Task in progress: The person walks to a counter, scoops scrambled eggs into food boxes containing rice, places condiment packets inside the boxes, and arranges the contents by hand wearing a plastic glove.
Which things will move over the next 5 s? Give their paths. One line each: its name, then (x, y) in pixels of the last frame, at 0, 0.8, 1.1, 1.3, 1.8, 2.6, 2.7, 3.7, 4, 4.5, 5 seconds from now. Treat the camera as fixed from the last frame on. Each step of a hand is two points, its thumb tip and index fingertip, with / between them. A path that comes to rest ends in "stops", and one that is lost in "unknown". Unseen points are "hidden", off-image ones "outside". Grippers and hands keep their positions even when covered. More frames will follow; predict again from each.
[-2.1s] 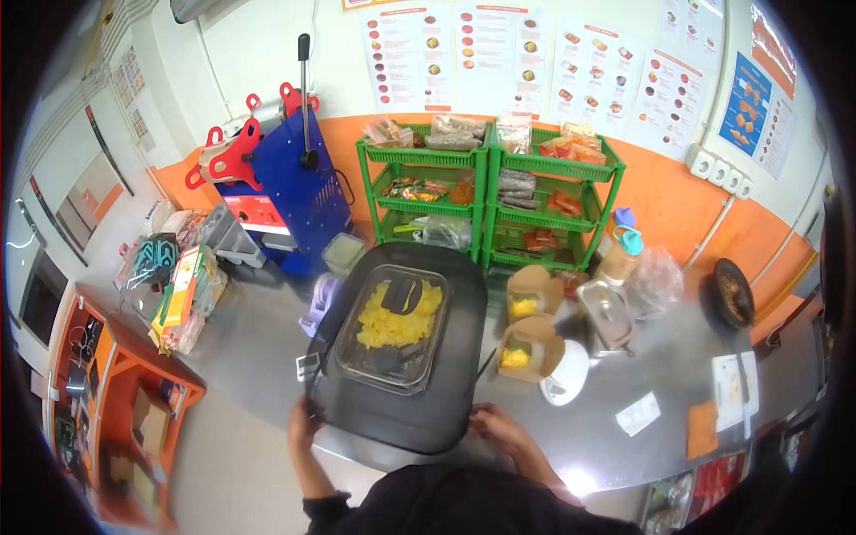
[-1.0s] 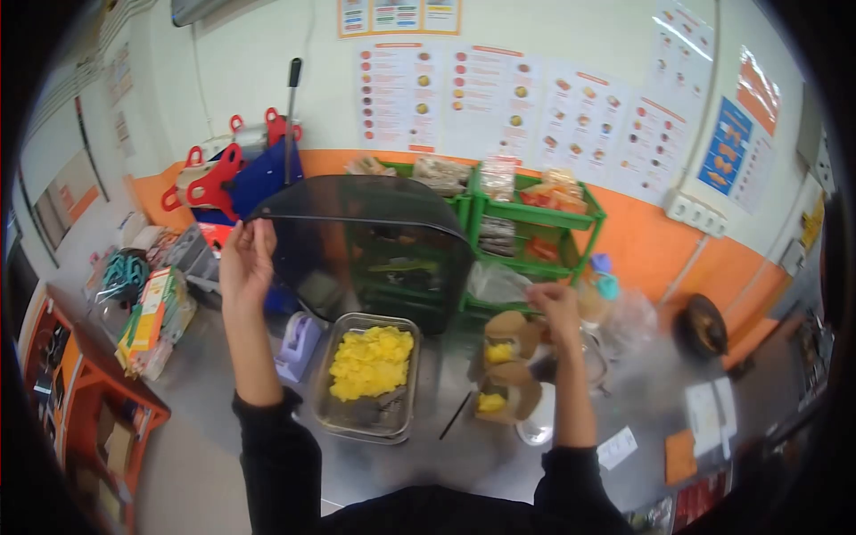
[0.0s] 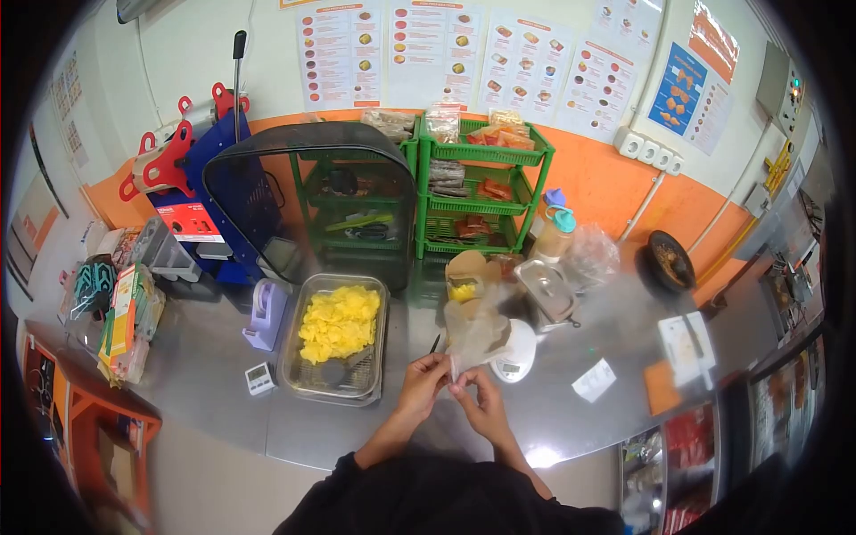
brown paper box with rice: (471, 278) (471, 278) (471, 278) (471, 278) (471, 278) (487, 256) (483, 275) (437, 407) (437, 406) (439, 406) (432, 410)
green condiment packet: hidden hidden hidden hidden hidden (478, 251) (474, 271) (450, 381) (510, 397) stops
portion of scrambled egg: (463, 292) (463, 292) (463, 292) (463, 292) (463, 292) (474, 272) (469, 295) (427, 414) stops
left hand: (445, 363)/(452, 357) (375, 336)/(421, 307) (375, 330)/(418, 298) (379, 325)/(412, 298) (400, 295)/(411, 280) (457, 267)/(449, 274) (452, 287)/(444, 294) (407, 414)/(392, 400) (413, 416)/(392, 396) (403, 405)/(389, 381) (356, 404)/(349, 390)
right hand: (452, 389)/(460, 386) (427, 401)/(429, 394) (425, 401)/(427, 396) (426, 402)/(427, 396) (456, 379)/(456, 376) (514, 270)/(515, 270) (511, 289)/(514, 292) (478, 385)/(475, 375) (531, 391)/(533, 385) (474, 410)/(482, 392) (387, 375)/(385, 344)

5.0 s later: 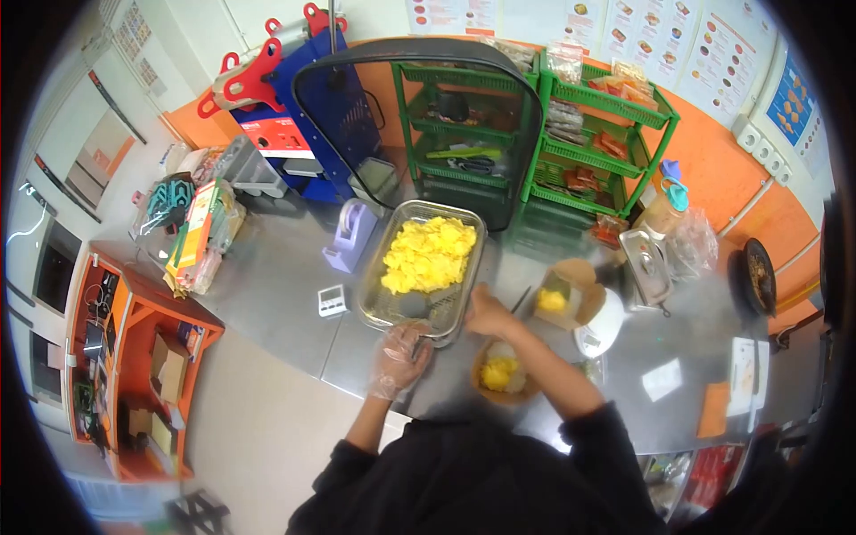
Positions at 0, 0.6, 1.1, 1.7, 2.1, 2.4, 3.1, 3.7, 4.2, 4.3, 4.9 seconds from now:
small metal spatula: (416, 304) (416, 304) (409, 301) (528, 355) (531, 355) (545, 358) (554, 359) (554, 359) (534, 378) (532, 382) (553, 364)
portion of scrambled egg: (499, 373) (499, 373) (499, 373) (498, 371) (498, 371) hidden hidden hidden (513, 375) (511, 376) (536, 359)
clear plastic wrap: (424, 274) (421, 261) (428, 254) stops
left hand: (429, 345)/(425, 329) (402, 294)/(390, 289) (334, 294)/(328, 296) (489, 379)/(468, 350) (482, 376)/(473, 350) (505, 378)/(507, 368) (495, 376)/(501, 365) (496, 378)/(504, 369) (519, 382)/(528, 364) (521, 383)/(531, 362) (504, 370)/(504, 362)
right hand: (468, 320)/(473, 286) (442, 275)/(449, 256) (442, 297)/(443, 298) (542, 382)/(544, 380) (538, 385)/(541, 381) (555, 383)/(555, 377) (564, 383)/(565, 379) (563, 383)/(564, 378) (551, 391)/(550, 388) (549, 391)/(546, 389) (578, 385)/(572, 385)

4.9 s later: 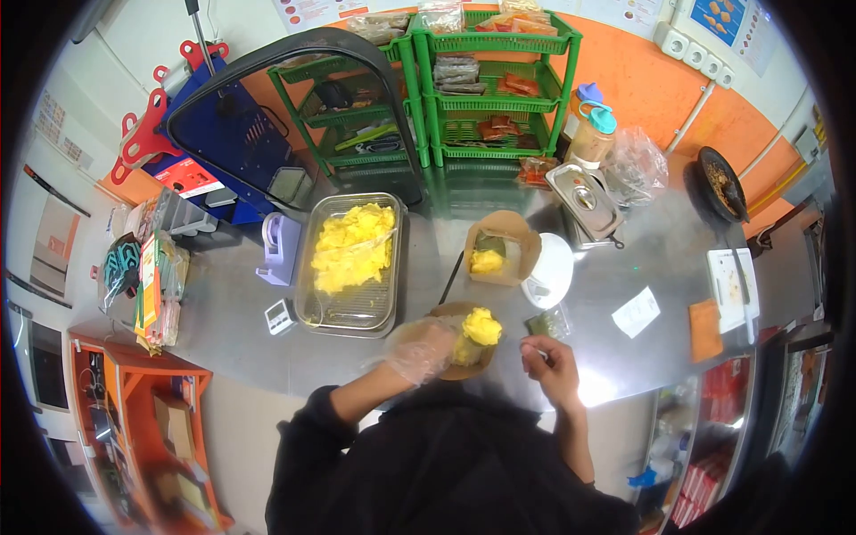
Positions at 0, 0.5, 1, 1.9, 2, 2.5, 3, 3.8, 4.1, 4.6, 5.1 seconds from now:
left hand: (444, 347)/(443, 338) (449, 345)/(443, 335) (452, 345)/(446, 337) (444, 344)/(446, 329) (439, 338)/(442, 321) (470, 348)/(469, 327) (462, 351)/(465, 323) (482, 343)/(487, 324) (454, 365)/(453, 354) (463, 335)/(463, 326) (432, 313)/(438, 296)
right hand: (524, 348)/(519, 348) (525, 348)/(519, 350) (524, 347)/(519, 348) (526, 346)/(521, 349) (524, 346)/(519, 349) (509, 346)/(502, 349) (512, 344)/(505, 346) (523, 343)/(517, 345) (520, 344)/(514, 347) stops

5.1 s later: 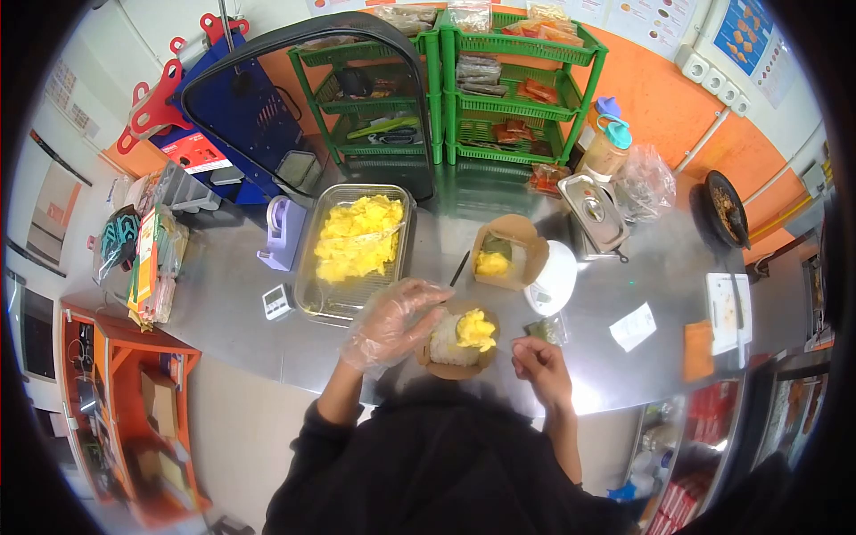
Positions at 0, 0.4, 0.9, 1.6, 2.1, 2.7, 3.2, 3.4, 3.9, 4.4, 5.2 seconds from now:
small metal spatula: (481, 334) (480, 330) (424, 288) (386, 281) (371, 286) (379, 284) stops
portion of scrambled egg: (475, 330) (473, 326) (414, 288) (375, 286) (359, 289) stops
left hand: (439, 311)/(447, 294) (418, 309)/(420, 295) (302, 318)/(302, 310) (294, 336)/(295, 327) (317, 315)/(315, 301) (446, 334)/(453, 328) (443, 332)/(448, 307) (445, 334)/(460, 306) (447, 331)/(445, 325) (442, 331)/(448, 311) (450, 343)/(445, 336)
right hand: (516, 347)/(510, 350) (516, 344)/(508, 348) (452, 285)/(448, 290) (388, 278)/(396, 283) (421, 275)/(435, 269) (531, 346)/(529, 345) (533, 348)/(532, 346) (535, 351)/(534, 349) (543, 355)/(542, 351) stops

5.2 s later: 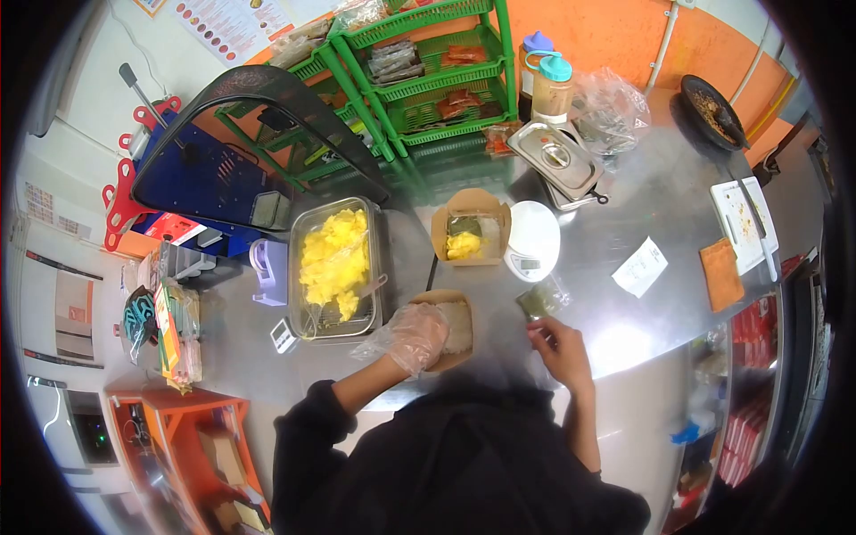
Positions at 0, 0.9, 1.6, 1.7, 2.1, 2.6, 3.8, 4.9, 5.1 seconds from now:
left hand: (436, 337)/(429, 331) (455, 315)/(456, 307) (436, 317)/(432, 313) (414, 317)/(411, 313) (445, 315)/(439, 312) (453, 314)/(446, 312) (452, 313)/(447, 309) (450, 315)/(444, 309) (448, 319)/(443, 314)

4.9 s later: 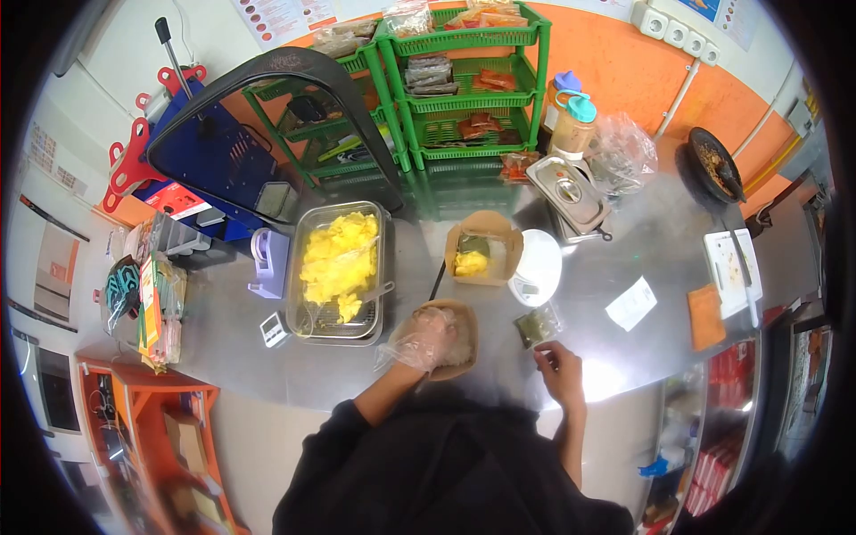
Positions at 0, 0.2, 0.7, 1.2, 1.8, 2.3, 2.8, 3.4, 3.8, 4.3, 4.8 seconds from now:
left hand: (453, 329)/(447, 323) (454, 333)/(448, 327) (339, 304)/(333, 304) (333, 305)/(330, 304) (453, 331)/(452, 325) (447, 328)/(449, 321) (447, 318)/(442, 313) (456, 320)/(448, 318) (447, 301)/(443, 303) (467, 251)/(462, 247) (434, 287)/(431, 280)

